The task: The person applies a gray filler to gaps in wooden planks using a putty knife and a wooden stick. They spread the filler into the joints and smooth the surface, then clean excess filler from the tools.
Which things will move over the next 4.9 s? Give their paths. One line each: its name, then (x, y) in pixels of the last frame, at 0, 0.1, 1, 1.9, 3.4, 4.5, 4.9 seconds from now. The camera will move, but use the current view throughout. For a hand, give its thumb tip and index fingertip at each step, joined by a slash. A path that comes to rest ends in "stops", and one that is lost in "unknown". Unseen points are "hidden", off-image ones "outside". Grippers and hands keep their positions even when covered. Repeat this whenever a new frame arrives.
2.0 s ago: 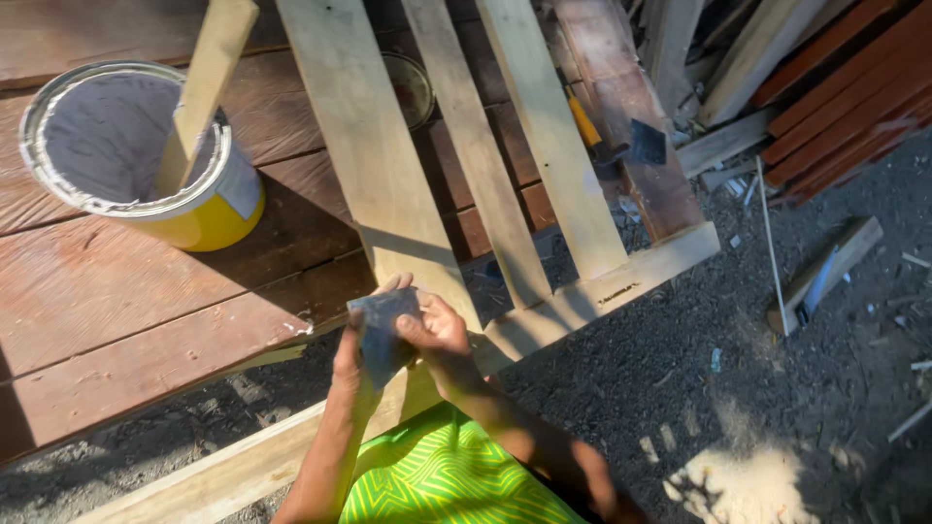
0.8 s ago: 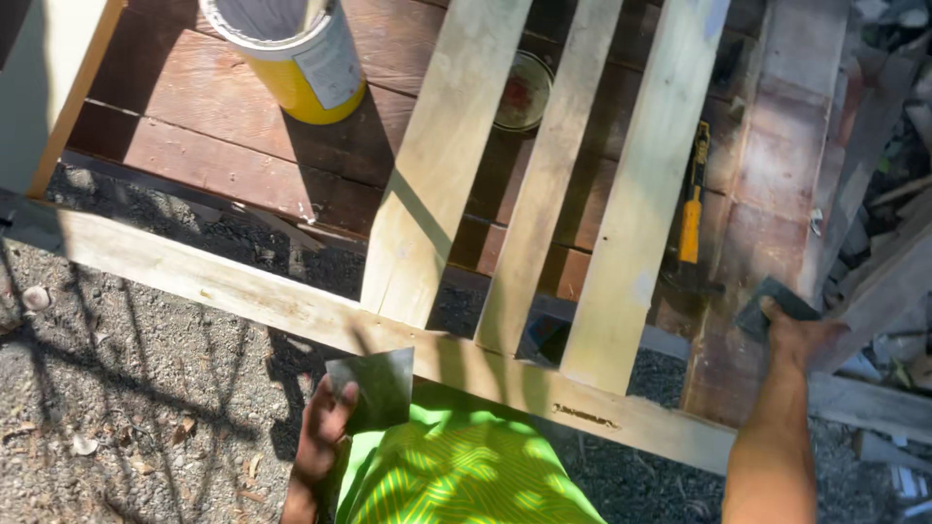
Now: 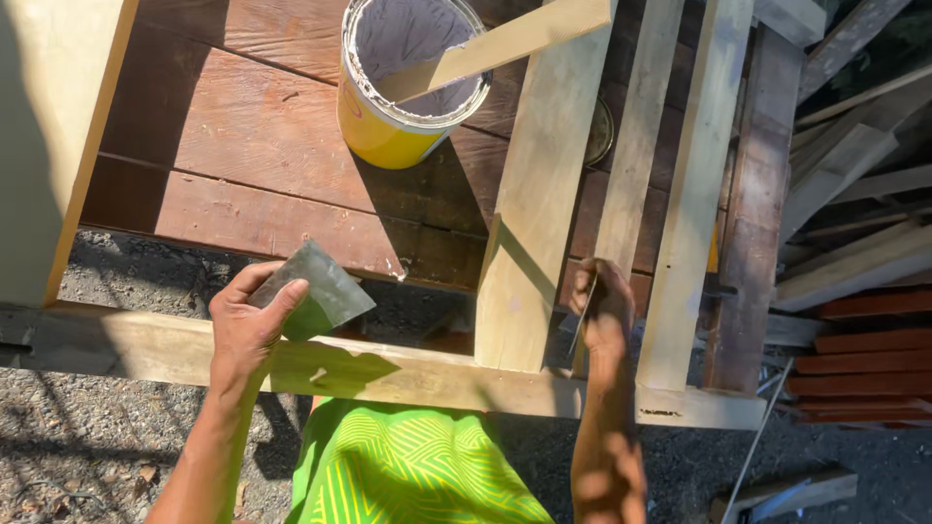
yellow can of filler: (408, 80) (408, 80) (408, 80) (408, 80) (408, 80) (408, 80) (213, 20)
square metal putty blade: (315, 293) (328, 289) (362, 364) (430, 242) (221, 284) (268, 284) (153, 141)
dark metal putty blade: (582, 313) (572, 308) (590, 122) (562, 285) (316, 238) (394, 170) (265, 168)
round can lid with red paste: (599, 132) (599, 132) hidden (489, 150) (367, 162) stops
left hand: (299, 284)/(293, 274) (315, 270)/(311, 272) (390, 296)/(388, 297) (479, 194)/(480, 185) (216, 202)/(209, 176) (257, 207)/(267, 192) (84, 10)/(119, 9)
right hand: (603, 267)/(591, 268) (589, 260)/(577, 269) (604, 74)/(591, 104) (554, 214)/(546, 214) (333, 183)/(328, 160) (383, 122)/(387, 108) (243, 106)/(240, 46)

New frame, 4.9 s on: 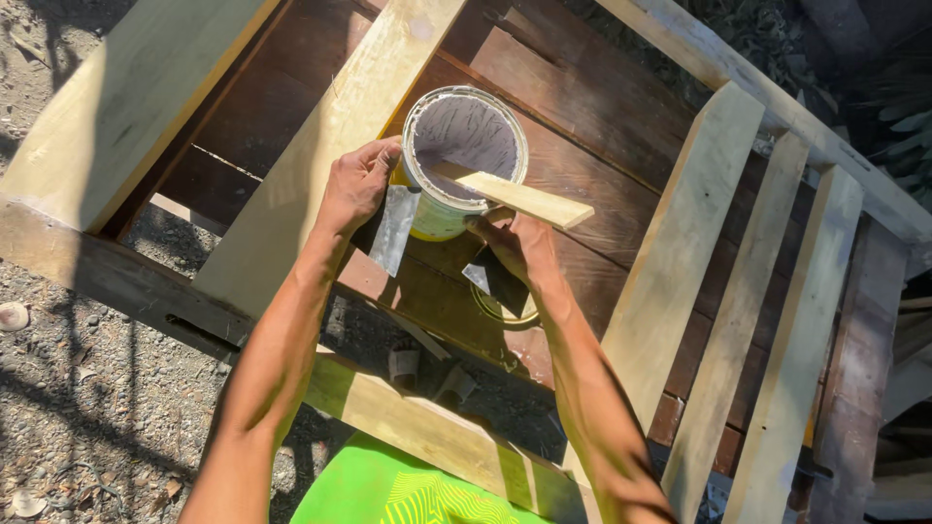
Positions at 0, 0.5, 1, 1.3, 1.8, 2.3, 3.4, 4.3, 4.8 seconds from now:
yellow can of filler: (460, 160) (424, 267) (417, 267) (415, 269) (424, 254) (434, 267) (443, 260) stops
wooden stirring stick: (513, 195) (513, 195) (513, 195) (513, 302) (496, 318) (523, 306) (686, 248) (615, 358) (669, 374)
square metal putty blade: (387, 229) (361, 361) (359, 388) (353, 379) (374, 370) (381, 381) (366, 298) (423, 300) (423, 314)
dark metal putty blade: (494, 278) (473, 389) (447, 373) (474, 369) (499, 370) (519, 393) (827, 462) hidden hidden
left hand: (394, 145)/(399, 141) (359, 285)/(352, 257) (376, 320)/(350, 280) (372, 318)/(348, 277) (381, 296)/(363, 258) (383, 301)/(364, 263) (333, 287)/(341, 275) (377, 270)/(397, 275) (386, 289)/(403, 285)
right hand: (468, 222)/(481, 184) (455, 327)/(471, 291) (466, 293)/(500, 263) (490, 287)/(500, 260) (472, 316)/(459, 276) (532, 298)/(527, 281) (828, 339)/(817, 314) (745, 447)/(722, 418) (855, 463)/(840, 428)

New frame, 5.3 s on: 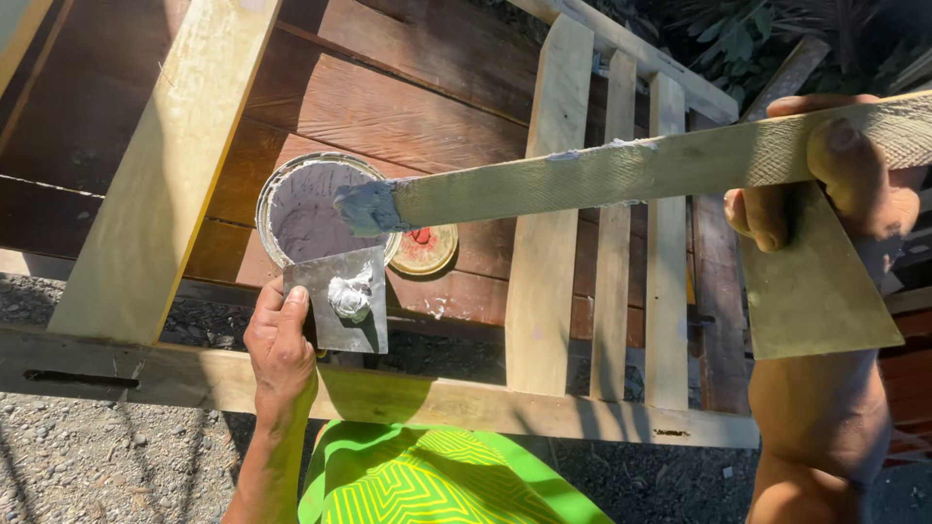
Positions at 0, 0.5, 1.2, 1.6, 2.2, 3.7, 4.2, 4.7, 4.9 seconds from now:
wooden stirring stick: (474, 238) (352, 187) (415, 227) stops
square metal putty blade: (339, 300) (355, 394) (371, 390) (389, 373) (359, 376) (383, 371) (377, 368) (395, 364) (416, 361)
dark metal putty blade: hidden (380, 271) (650, 407) (638, 411) (565, 319) (436, 245) (432, 249) (498, 323) (512, 345)
left hand: (299, 293)/(309, 274) (321, 385)/(334, 367) (333, 375)/(341, 376) (352, 365)/(366, 353) (324, 371)/(344, 354) (348, 373)/(353, 395) (347, 370)/(363, 367) (366, 362)/(380, 353) (388, 354)/(401, 371)

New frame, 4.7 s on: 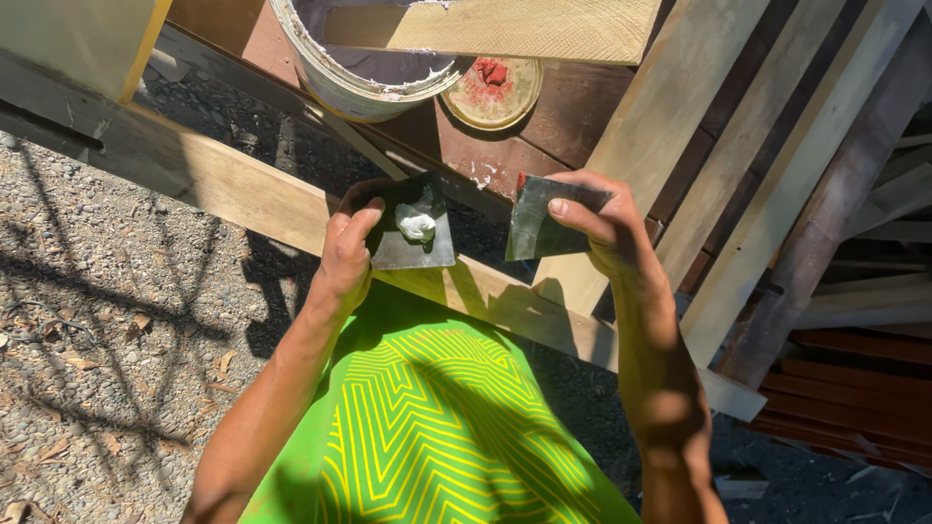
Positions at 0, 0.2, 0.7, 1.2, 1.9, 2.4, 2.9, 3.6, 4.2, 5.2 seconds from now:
square metal putty blade: (411, 226) (436, 230) (416, 247) (418, 251) (418, 246) (419, 246) (420, 244) (545, 274) (532, 344) outside
dark metal putty blade: (550, 218) (559, 252) (539, 153) (525, 88) hidden hidden hidden (590, 308) (588, 400) outside
left hand: (377, 212)/(397, 207) (406, 211)/(415, 236) (384, 232)/(398, 242) (388, 230)/(396, 246) (385, 231)/(386, 263) (385, 233)/(386, 264) (385, 229)/(392, 253) (524, 239)/(515, 264) (519, 316)/(537, 314) outside
right hand: (555, 209)/(545, 188) (559, 251)/(552, 225) (541, 165)/(529, 139) (539, 110)/(524, 76) (532, 77)/(533, 56) (534, 64)/(533, 53) (537, 57)/(535, 47) (591, 342)/(593, 312) (542, 414)/(550, 393) outside

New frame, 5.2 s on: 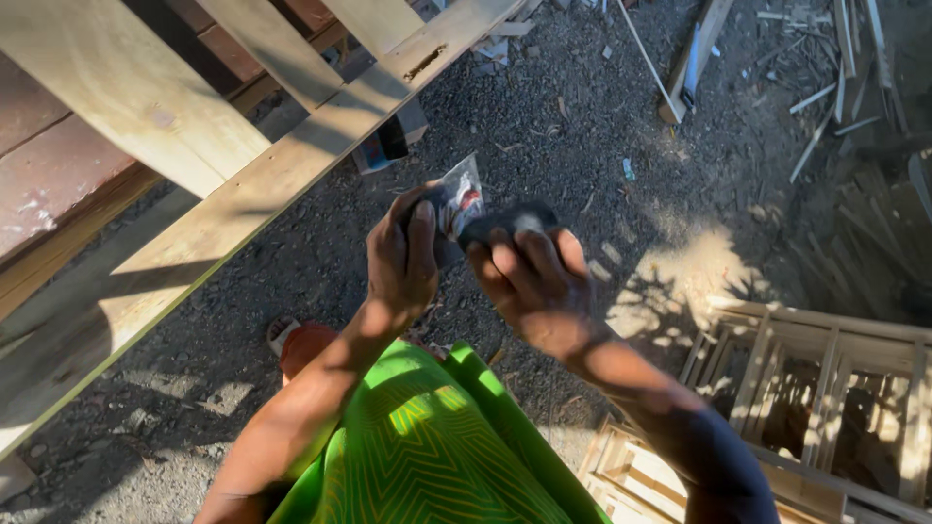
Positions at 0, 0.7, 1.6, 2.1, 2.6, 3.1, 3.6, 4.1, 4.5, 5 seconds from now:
square metal putty blade: (454, 207) (571, 205) (604, 208) (581, 201) (569, 195) (572, 192) (574, 199) (625, 237) (645, 239) (630, 270)
dark metal putty blade: (507, 226) (629, 215) (671, 202) (648, 211) (617, 205) (622, 206) (655, 210) (686, 242) (698, 263) (705, 290)
left hand: (424, 213)/(444, 198) (549, 208)/(557, 205) (579, 208)/(590, 200) (555, 221)/(562, 208) (550, 197)/(558, 188) (551, 195)/(561, 190) (555, 199)/(550, 202) (619, 221)/(615, 218) (646, 227)/(633, 231) (630, 234)/(642, 253)
right hand: (499, 258)/(487, 240) (608, 252)/(610, 237) (632, 236)/(635, 219) (610, 252)/(612, 232) (605, 239)/(600, 221) (602, 231)/(599, 218) (613, 246)/(622, 233) (635, 264)/(654, 251) (650, 288)/(674, 274) (652, 327)/(695, 298)

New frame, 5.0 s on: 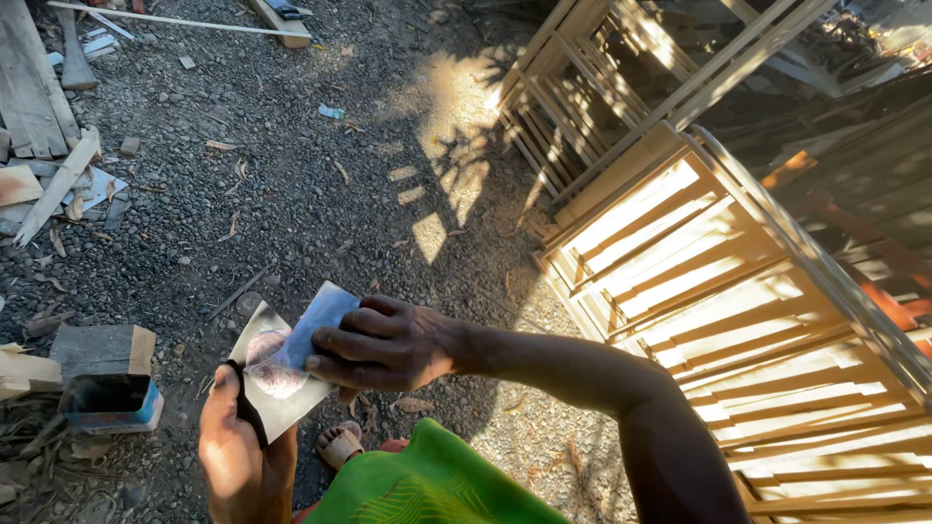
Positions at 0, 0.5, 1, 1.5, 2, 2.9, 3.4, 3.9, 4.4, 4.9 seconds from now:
square metal putty blade: (274, 373) (331, 380) (329, 398) (318, 333) (270, 332) (324, 363) (289, 346) (224, 357) (257, 351) (294, 357)
dark metal putty blade: (320, 326) (388, 370) (427, 363) (403, 305) (399, 296) (353, 277) (324, 330) (334, 330) (317, 330) (318, 364)
left hand: (218, 369)/(265, 342) (295, 355)/(334, 342) (295, 366)/(332, 353) (266, 341)/(293, 333) (212, 349)/(237, 334) (272, 379)/(285, 365) (223, 350)/(257, 330) (154, 386)/(185, 362) (218, 375)/(234, 349) (231, 362)/(268, 362)
right hand: (335, 404)/(311, 362) (372, 349)/(385, 324) (405, 339)/(408, 318) (420, 310)/(420, 302) (425, 303)/(419, 289) (382, 282)/(369, 280) (351, 349)/(348, 338) (357, 327)/(341, 315) (317, 329)/(309, 310) (355, 360)/(344, 358)

